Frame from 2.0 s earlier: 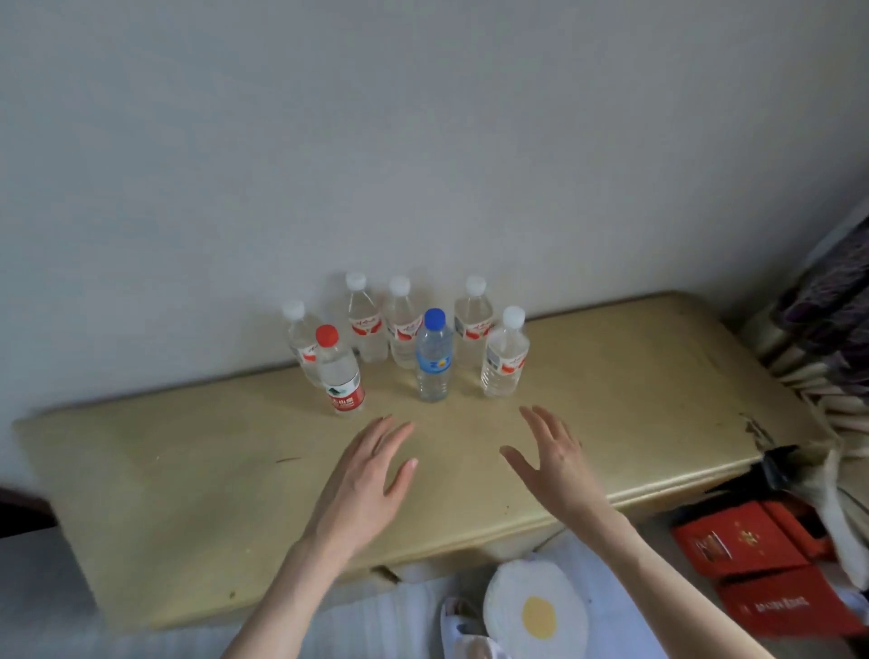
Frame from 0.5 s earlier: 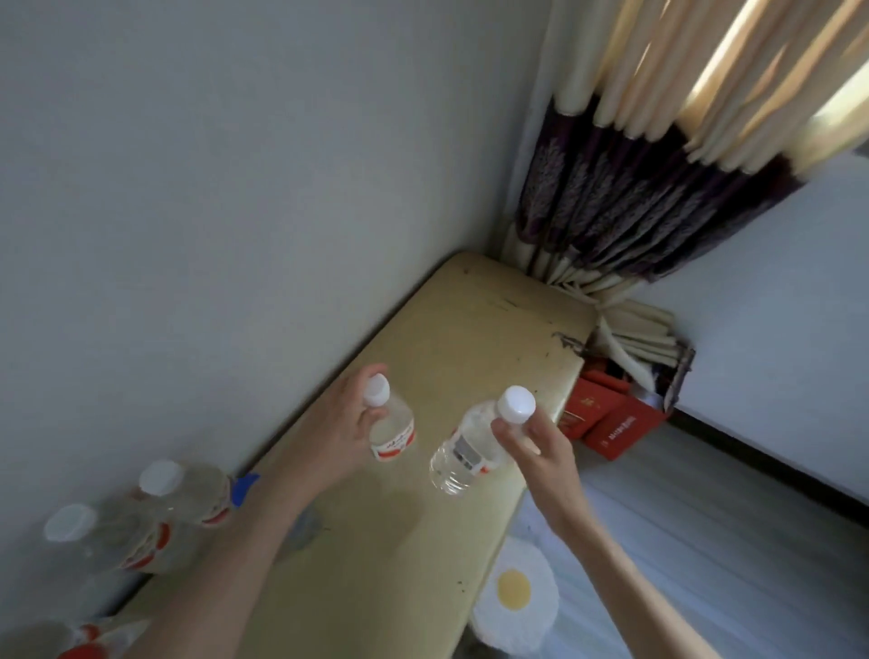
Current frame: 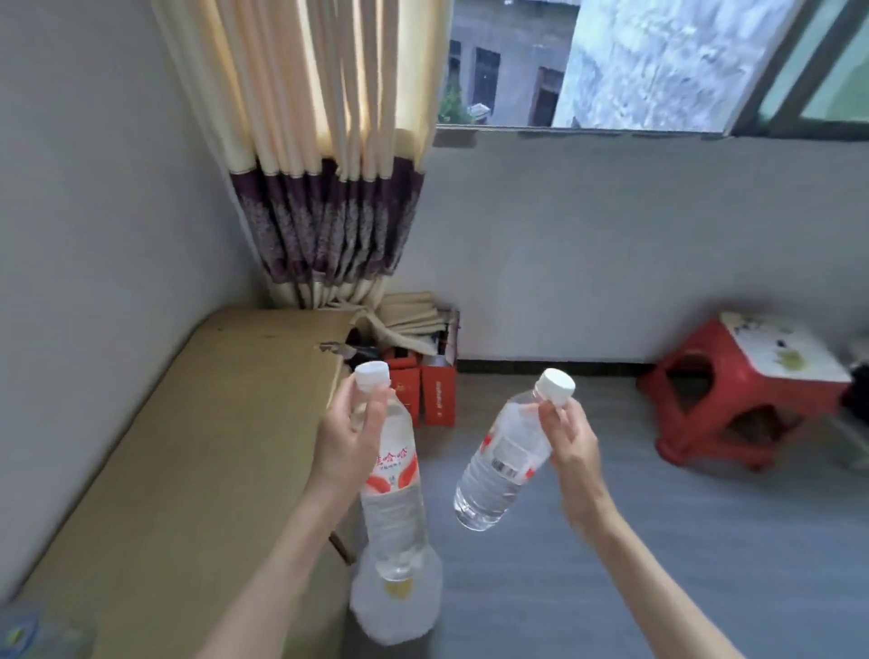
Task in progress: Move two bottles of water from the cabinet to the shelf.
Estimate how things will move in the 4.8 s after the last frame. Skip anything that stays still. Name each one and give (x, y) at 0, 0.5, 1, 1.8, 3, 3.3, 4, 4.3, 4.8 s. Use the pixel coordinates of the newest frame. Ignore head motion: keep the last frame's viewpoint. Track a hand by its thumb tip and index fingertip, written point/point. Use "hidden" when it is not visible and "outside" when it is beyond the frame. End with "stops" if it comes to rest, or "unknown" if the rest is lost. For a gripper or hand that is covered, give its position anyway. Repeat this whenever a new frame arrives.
clear water bottle with white cap and red-white label: (390, 478) outside outside outside outside outside hidden hidden hidden
clear water bottle with white cap and red-white label: (508, 455) outside outside outside hidden hidden hidden hidden hidden
left hand: (385, 386)/(391, 382) outside outside outside outside unknown
right hand: (540, 404)/(525, 397) outside outside outside unknown

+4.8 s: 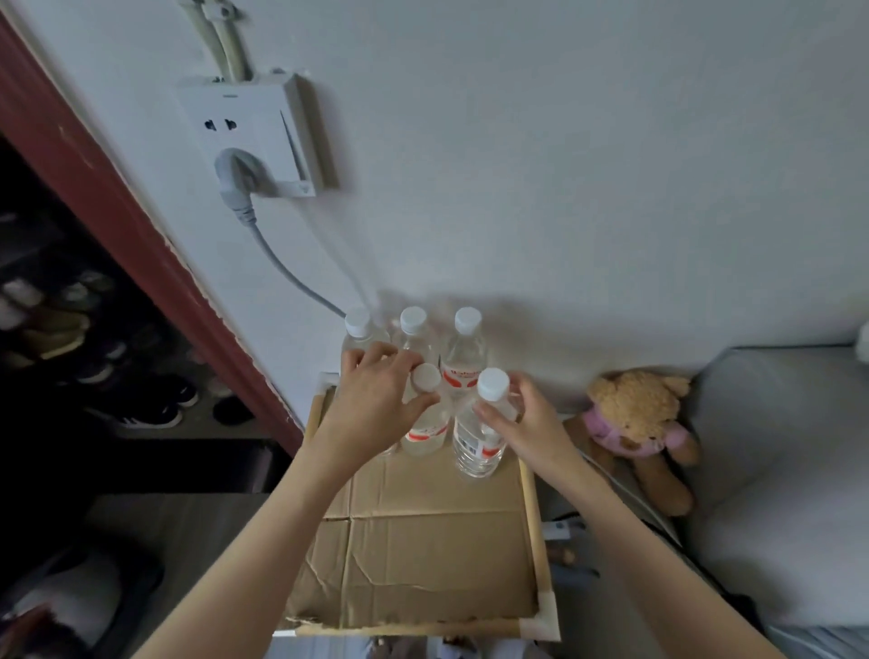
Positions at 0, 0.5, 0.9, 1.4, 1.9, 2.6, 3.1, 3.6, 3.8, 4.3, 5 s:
clear water bottle with white cap and red-white label: (483, 428) (480, 429) (480, 426) (485, 422) (477, 423) (463, 413) (464, 409) (463, 410) (466, 413) (466, 413) hidden
left hand: (435, 390)/(420, 358) (416, 366)/(450, 352) (417, 374)/(451, 348) (423, 378)/(448, 348) (429, 375)/(430, 344) (411, 370)/(425, 341) (410, 372)/(424, 344) (419, 382)/(429, 329) (401, 396)/(408, 331) outside/(211, 613) unknown
right hand: (468, 404)/(487, 373) (486, 400)/(486, 367) (485, 392)/(479, 354) (488, 394)/(483, 357) (460, 390)/(490, 373) (457, 386)/(457, 369) (459, 385)/(456, 350) (452, 397)/(461, 345) (452, 396)/(469, 328) (306, 646)/(284, 544) unknown

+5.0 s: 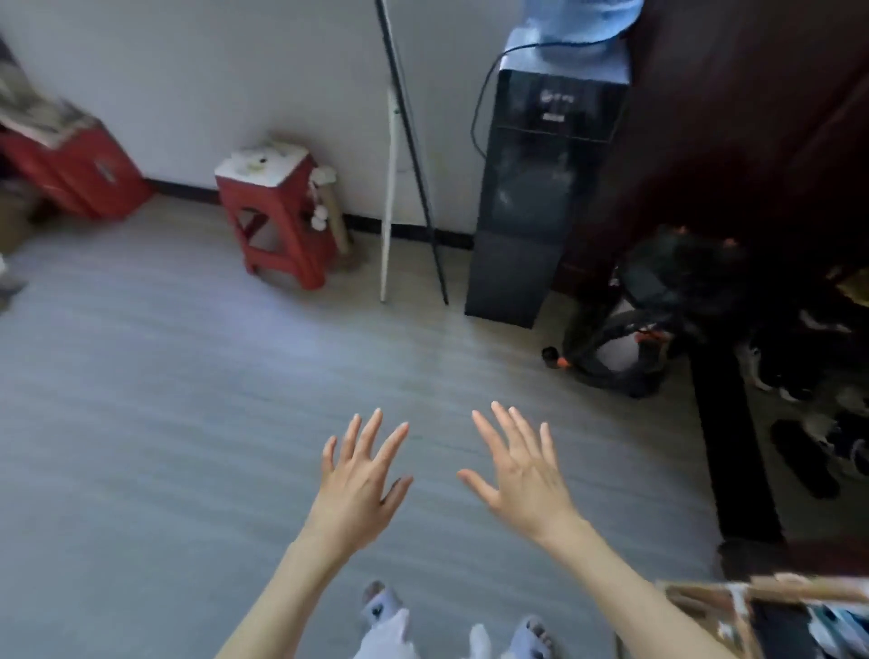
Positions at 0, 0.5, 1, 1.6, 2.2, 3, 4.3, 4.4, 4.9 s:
left hand: (410, 473)/(402, 423) (133, 439)/(105, 411) outside outside outside outside outside outside outside
right hand: (459, 467)/(475, 405) (200, 383)/(203, 339) (66, 271)/(59, 245) outside outside outside outside outside outside

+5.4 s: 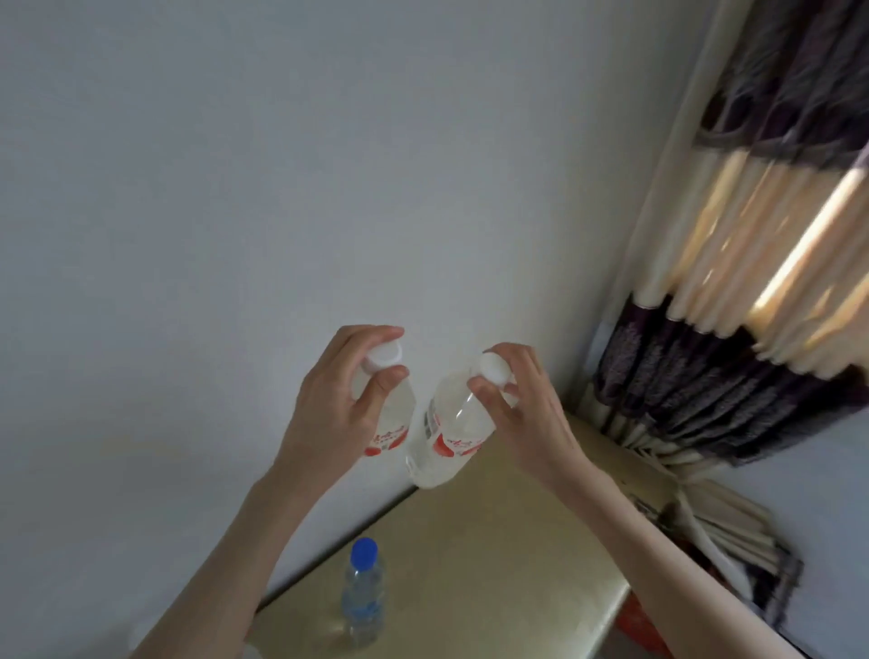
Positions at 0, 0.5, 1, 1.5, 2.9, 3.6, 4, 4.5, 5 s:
clear water bottle with white cap and red-white label: (388, 410) outside hidden hidden hidden hidden hidden hidden hidden
clear water bottle with white cap and red-white label: (458, 424) outside hidden hidden hidden hidden hidden hidden hidden
left hand: (399, 363)/(406, 334) outside unknown
right hand: (469, 378)/(478, 360) outside unknown

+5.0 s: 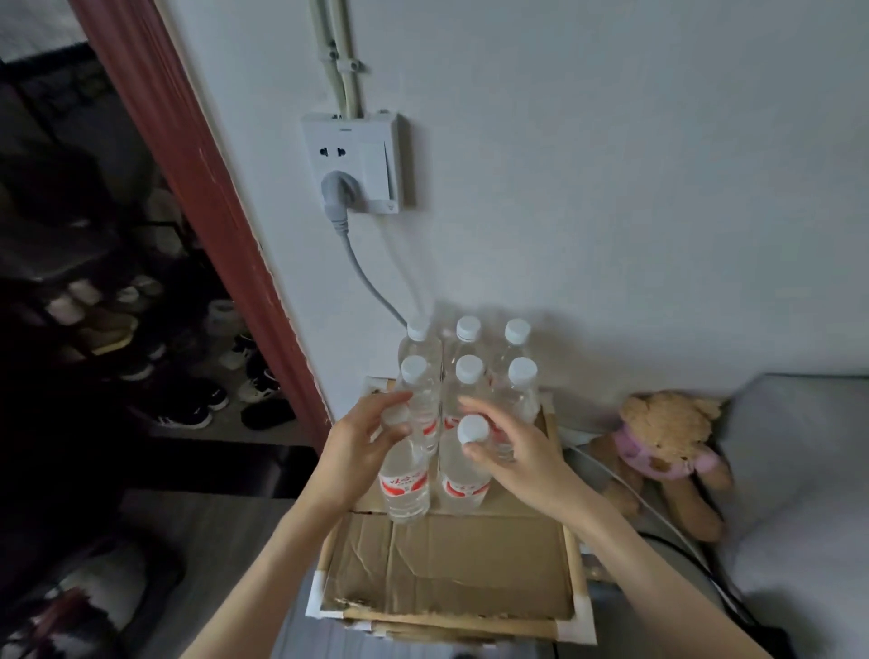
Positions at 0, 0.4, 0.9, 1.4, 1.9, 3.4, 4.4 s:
clear water bottle with white cap and red-white label: (403, 472) (404, 477) (407, 471) (408, 471) (414, 466) (424, 460) (423, 453)
clear water bottle with white cap and red-white label: (466, 467) (473, 468) (475, 464) (477, 463) (478, 462) (487, 463) (482, 457)
left hand: (409, 423)/(419, 393) (395, 448)/(413, 404) (400, 448)/(410, 415) (405, 443)/(407, 409) (414, 441)/(408, 410) (415, 486)/(396, 445) (419, 483)/(394, 437)
right hand: (456, 445)/(453, 402) (460, 440)/(447, 407) (460, 440)/(465, 411) (457, 444)/(476, 420) (460, 447)/(465, 412) (455, 483)/(480, 437) (452, 474)/(479, 448)

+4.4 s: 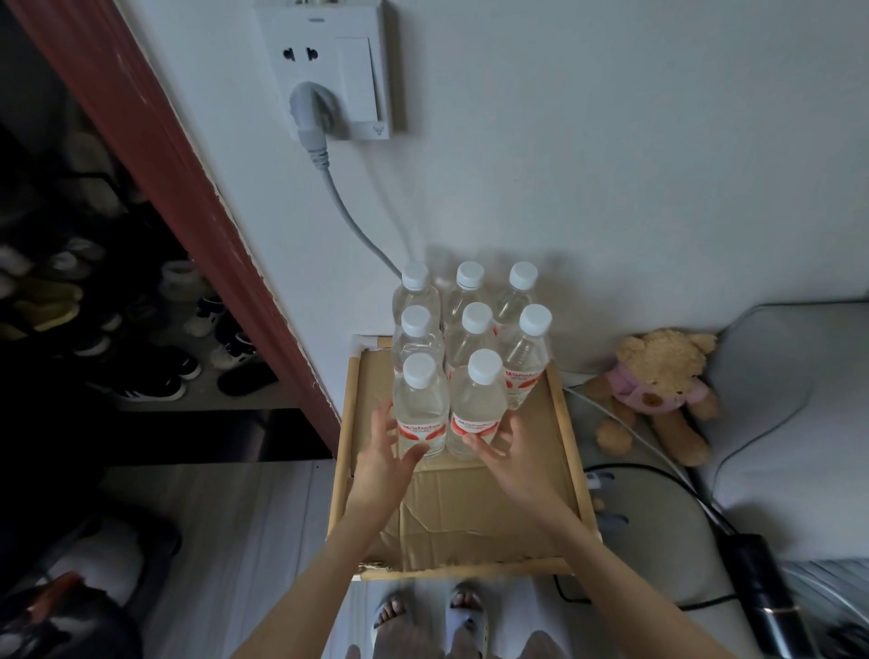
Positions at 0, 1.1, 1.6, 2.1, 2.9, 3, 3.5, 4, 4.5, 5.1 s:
clear water bottle with white cap and red-white label: (421, 409) (420, 383) (420, 383) hidden hidden hidden hidden hidden hidden hidden
clear water bottle with white cap and red-white label: (477, 406) (464, 370) (464, 370) hidden hidden hidden hidden hidden hidden hidden
left hand: (427, 443)/(396, 399) (331, 643)/(287, 583) outside unknown
right hand: (462, 432)/(486, 402) (433, 586)/(435, 499) outside unknown

